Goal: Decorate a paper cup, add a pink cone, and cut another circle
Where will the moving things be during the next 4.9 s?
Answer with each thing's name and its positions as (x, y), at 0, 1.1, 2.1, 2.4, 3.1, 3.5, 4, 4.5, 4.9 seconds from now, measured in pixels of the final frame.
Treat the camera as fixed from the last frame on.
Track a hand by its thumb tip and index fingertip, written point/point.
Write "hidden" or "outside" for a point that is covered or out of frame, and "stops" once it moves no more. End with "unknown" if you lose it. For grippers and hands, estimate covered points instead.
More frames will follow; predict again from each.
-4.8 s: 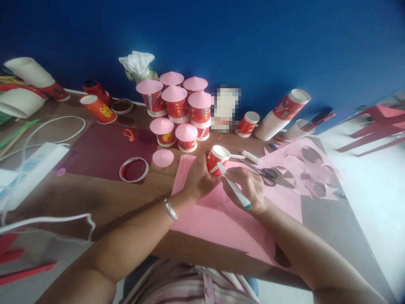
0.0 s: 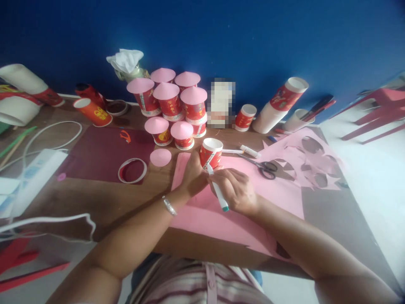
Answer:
white marker with teal end: (218, 189) (225, 182) (225, 184) (226, 184) (229, 181) (228, 178) (223, 185) (221, 188) (227, 182)
right hand: (214, 180)/(209, 180) (221, 174)/(216, 174) (221, 176)/(215, 174) (222, 175)/(216, 175) (226, 173)/(217, 169) (227, 172)/(218, 169) (223, 178)/(213, 175) (220, 181)/(211, 180) (224, 175)/(216, 173)

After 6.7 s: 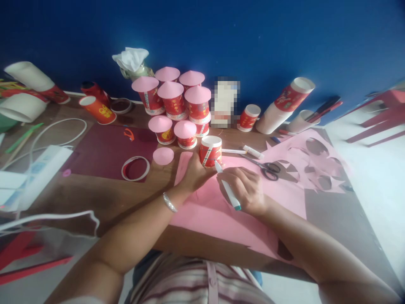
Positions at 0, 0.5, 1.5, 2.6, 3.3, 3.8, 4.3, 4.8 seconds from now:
white marker with teal end: (228, 187) (228, 187) (227, 183) (229, 181) (225, 185) (219, 189) (221, 188) (226, 184)

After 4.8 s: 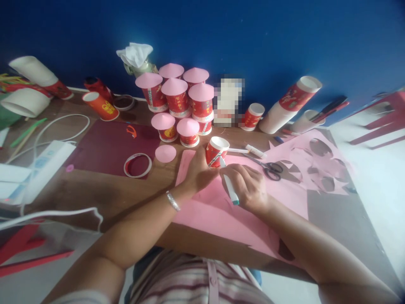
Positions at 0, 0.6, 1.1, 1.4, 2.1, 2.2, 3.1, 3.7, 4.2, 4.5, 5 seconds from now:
white marker with teal end: (229, 182) (222, 185) (226, 184) (230, 183) (224, 183) (227, 183) (240, 178) (244, 168) (245, 169) (245, 171) (240, 172)
left hand: (223, 165)/(215, 156) (220, 164)/(217, 153) (223, 165)/(217, 153) (220, 164)/(215, 152) (220, 165)/(215, 153) (220, 165)/(215, 153) (230, 162)/(217, 156) (230, 161)/(220, 146) (226, 159)/(221, 147) (229, 160)/(221, 145) (229, 162)/(220, 147)
right hand: (230, 175)/(219, 174) (223, 177)/(215, 177) (226, 176)/(218, 174) (229, 176)/(220, 174) (225, 176)/(216, 175) (226, 176)/(217, 174) (230, 172)/(227, 170) (234, 167)/(229, 166) (235, 166)/(237, 162) (233, 169)/(235, 165) (231, 169)/(230, 166)

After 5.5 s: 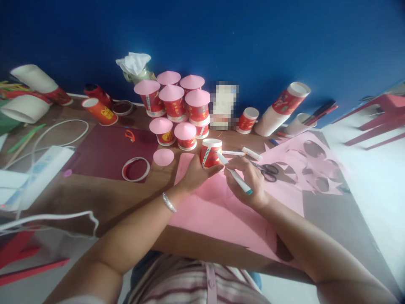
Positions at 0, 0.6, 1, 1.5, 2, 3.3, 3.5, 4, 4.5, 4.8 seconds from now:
white marker with teal end: (235, 175) (237, 177) (237, 181) (236, 181) (235, 179) (230, 181) (230, 180) (231, 181) (228, 183) (227, 182)
right hand: (227, 171)/(225, 168) (229, 174)/(221, 167) (226, 175)/(222, 168) (225, 174)/(222, 167) (226, 173)/(223, 166) (225, 175)/(219, 169) (224, 175)/(219, 168) (226, 175)/(219, 169) (224, 178)/(215, 170) (226, 176)/(214, 169)

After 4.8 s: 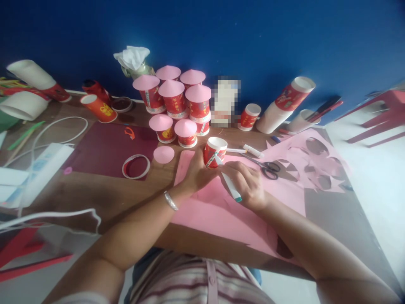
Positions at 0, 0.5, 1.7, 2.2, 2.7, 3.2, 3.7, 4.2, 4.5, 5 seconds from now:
left hand: (226, 167)/(213, 153) (227, 164)/(212, 150) (220, 165)/(212, 151) (217, 165)/(213, 153) (223, 164)/(211, 151) (224, 163)/(208, 152) (217, 165)/(212, 151) (213, 164)/(212, 151) (215, 165)/(212, 153) (222, 165)/(211, 152)
right hand: (227, 174)/(216, 166) (225, 174)/(217, 167) (225, 177)/(215, 170) (225, 175)/(216, 169) (225, 175)/(217, 169) (225, 175)/(216, 170) (222, 178)/(213, 174) (221, 175)/(213, 173) stops

